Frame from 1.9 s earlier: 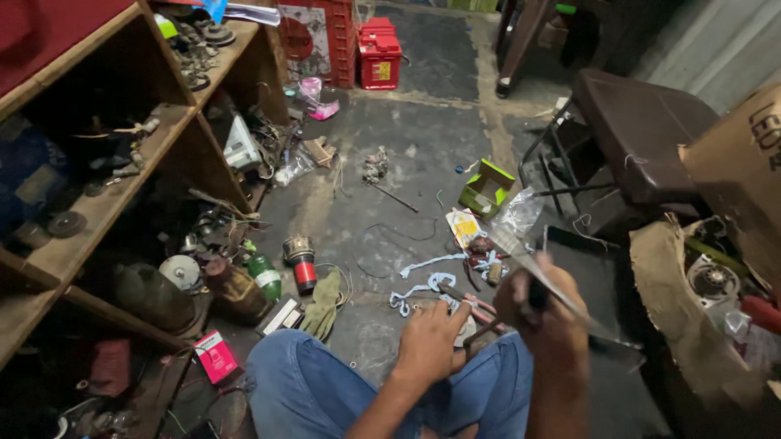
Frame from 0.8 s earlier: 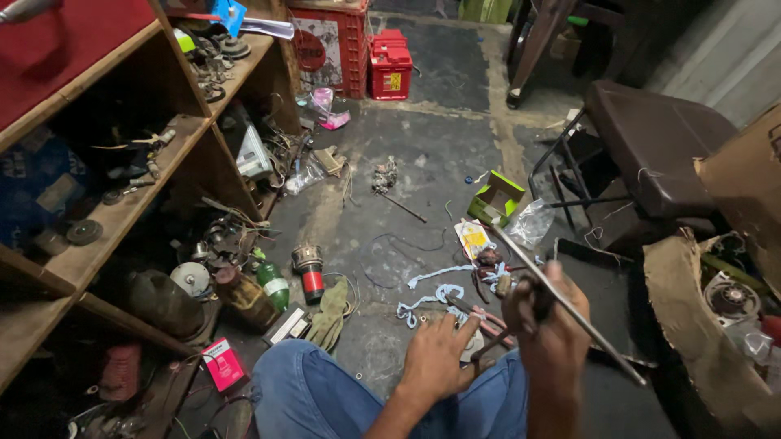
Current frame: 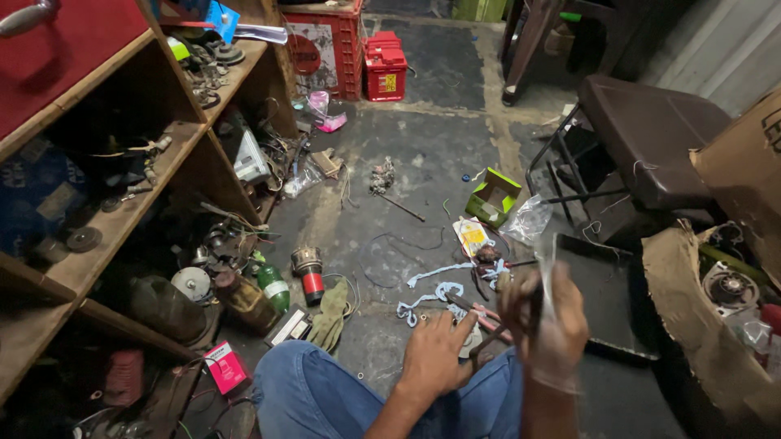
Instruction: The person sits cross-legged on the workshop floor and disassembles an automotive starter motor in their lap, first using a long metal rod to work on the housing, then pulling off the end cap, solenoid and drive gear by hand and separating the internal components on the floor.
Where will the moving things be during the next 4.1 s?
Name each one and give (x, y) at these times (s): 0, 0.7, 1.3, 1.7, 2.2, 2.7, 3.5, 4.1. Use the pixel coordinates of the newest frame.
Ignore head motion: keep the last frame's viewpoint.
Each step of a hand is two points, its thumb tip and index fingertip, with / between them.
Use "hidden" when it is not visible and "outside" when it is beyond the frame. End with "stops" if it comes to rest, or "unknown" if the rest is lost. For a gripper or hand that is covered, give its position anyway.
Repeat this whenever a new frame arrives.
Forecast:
steel T-handle socket wrench: (537, 305) (540, 287) (521, 306) (519, 290) (536, 292) (517, 313) (524, 319) (539, 305)
left hand: (481, 361)/(472, 311) (482, 359)/(472, 312) (487, 361)/(473, 313) (473, 363)/(478, 343) (470, 362)/(477, 342) (474, 362)/(473, 342) (472, 361)/(472, 340) (480, 362)/(478, 343)
right hand: (565, 265)/(532, 283) (546, 304)/(565, 287) (542, 255)/(502, 276) (575, 291)/(543, 270) (580, 299)/(551, 276) (537, 324)/(530, 303) (523, 305)/(533, 293) (551, 257)/(535, 303)

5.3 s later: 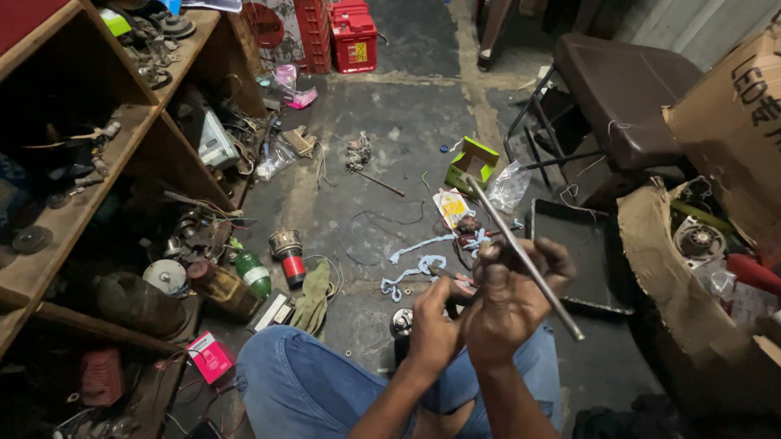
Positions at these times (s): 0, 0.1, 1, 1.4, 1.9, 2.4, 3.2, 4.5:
left hand: (478, 302)/(465, 295) (477, 300)/(463, 294) (475, 306)/(474, 291) (475, 302)/(470, 285) (464, 312)/(473, 293) (477, 305)/(464, 296) (449, 334)/(461, 318) (449, 337)/(464, 317)
right hand: (502, 272)/(529, 249) (523, 259)/(512, 240) (520, 268)/(562, 261) (537, 243)/(503, 225) (536, 267)/(529, 241) (522, 259)/(552, 240) (490, 259)/(549, 247) (535, 245)/(504, 241)

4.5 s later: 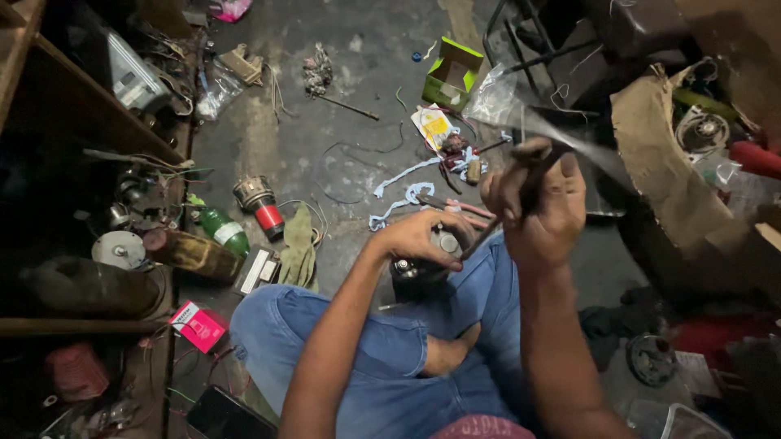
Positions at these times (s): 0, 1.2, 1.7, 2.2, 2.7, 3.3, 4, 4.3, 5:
steel T-handle socket wrench: (537, 165) (547, 192) (581, 112) (448, 169) (466, 178) stops
black cylindrical motor housing with silver cap: (447, 241) (444, 244) (448, 246) (448, 247) (443, 251) (446, 249) (448, 248) (455, 246) (487, 200)
left hand: (455, 272)/(467, 248) (457, 269)/(466, 252) (457, 271)/(469, 250) (437, 277)/(461, 220) (429, 296)/(425, 230) (421, 281)/(410, 238) (421, 281)/(406, 251) (425, 278)/(409, 252) (419, 276)/(412, 230)
right hand: (563, 163)/(524, 162) (593, 175)/(549, 158) (586, 110)/(579, 107) (433, 174)/(437, 158) (450, 280)/(447, 231) (431, 279)/(435, 218) (433, 274)/(433, 230) (436, 271)/(438, 224) (514, 174)/(486, 172)

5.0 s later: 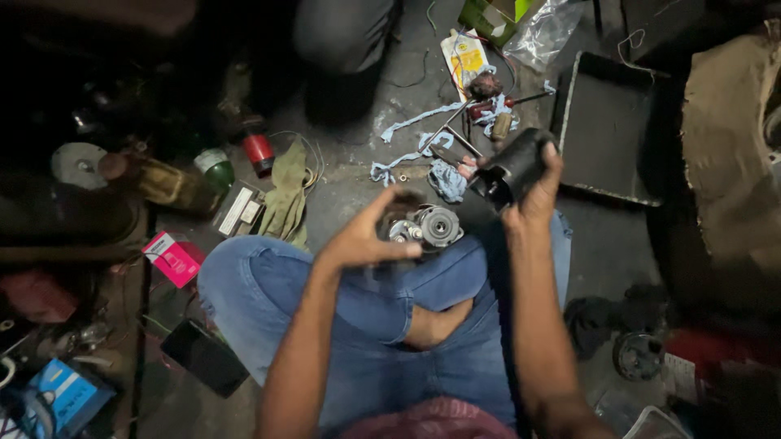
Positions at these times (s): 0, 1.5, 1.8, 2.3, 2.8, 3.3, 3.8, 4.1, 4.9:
black cylindrical motor housing with silver cap: (510, 171) (415, 182) (410, 187) (405, 187) (390, 193) (361, 168) (372, 179) (370, 179) (365, 158)
long thin through bolt: hidden (441, 147) (466, 141) hidden hidden hidden (389, 116) (384, 121) (384, 121)
left hand: (415, 253)/(416, 196) (433, 169)/(432, 152) (429, 184)/(428, 167) (420, 189)/(431, 150) (414, 151)/(417, 163) (380, 133)/(346, 124) (375, 131)/(388, 144) (371, 135)/(383, 155) (388, 256)/(397, 196)
right hand: (551, 146)/(517, 135) (441, 147)/(435, 153) (493, 125)/(480, 133) (430, 163)/(426, 164) (509, 126)/(503, 144) (421, 137)/(425, 130) (389, 141)/(385, 110) (437, 126)/(434, 113) (478, 207)/(475, 194)

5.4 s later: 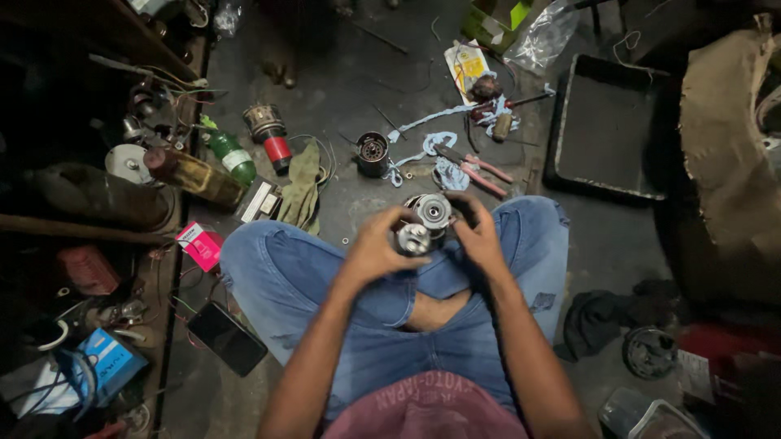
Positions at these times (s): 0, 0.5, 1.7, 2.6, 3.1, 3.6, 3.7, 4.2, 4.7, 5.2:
starter motor body with solenoid: (423, 223) (415, 216) (420, 216) (425, 213) (429, 208) (435, 214) stops
slim T-handle wrench with dark crossbar: hidden hidden hidden hidden hidden hidden hidden (596, 39) (562, 190) (529, 183)
left hand: (425, 261)/(416, 220) (428, 189)/(409, 188) (425, 225)/(407, 183) (428, 226)/(415, 198) (437, 224)/(413, 200) (432, 230)/(416, 203) (432, 228)/(416, 203) (433, 232)/(417, 202) (430, 235)/(418, 199) (428, 237)/(417, 199)
right hand: (451, 218)/(448, 193) (467, 233)/(463, 204) (441, 234)/(442, 191) (439, 233)/(442, 191) (444, 225)/(444, 191) (534, 60)/(524, 51) outside outside (719, 160)/(658, 169) (663, 152)/(624, 146)

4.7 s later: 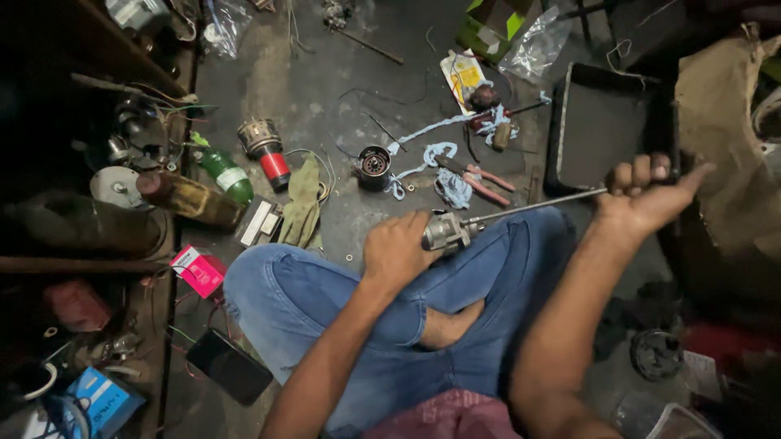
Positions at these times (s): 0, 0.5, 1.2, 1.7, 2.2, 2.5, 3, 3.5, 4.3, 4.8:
slim T-handle wrench with dark crossbar: (567, 199) (533, 192) (512, 185) (506, 190) (503, 185) (496, 190) (499, 186) (494, 184) (513, 188) (523, 185)
right hand: (724, 166)/(664, 176) (665, 159)/(627, 154) (601, 154)/(573, 139) (591, 152)/(579, 140) (594, 163)/(569, 151) (554, 154)/(578, 163) (575, 131)/(573, 147) (585, 152)/(569, 151) (591, 134)/(589, 145) (582, 170)/(550, 158)

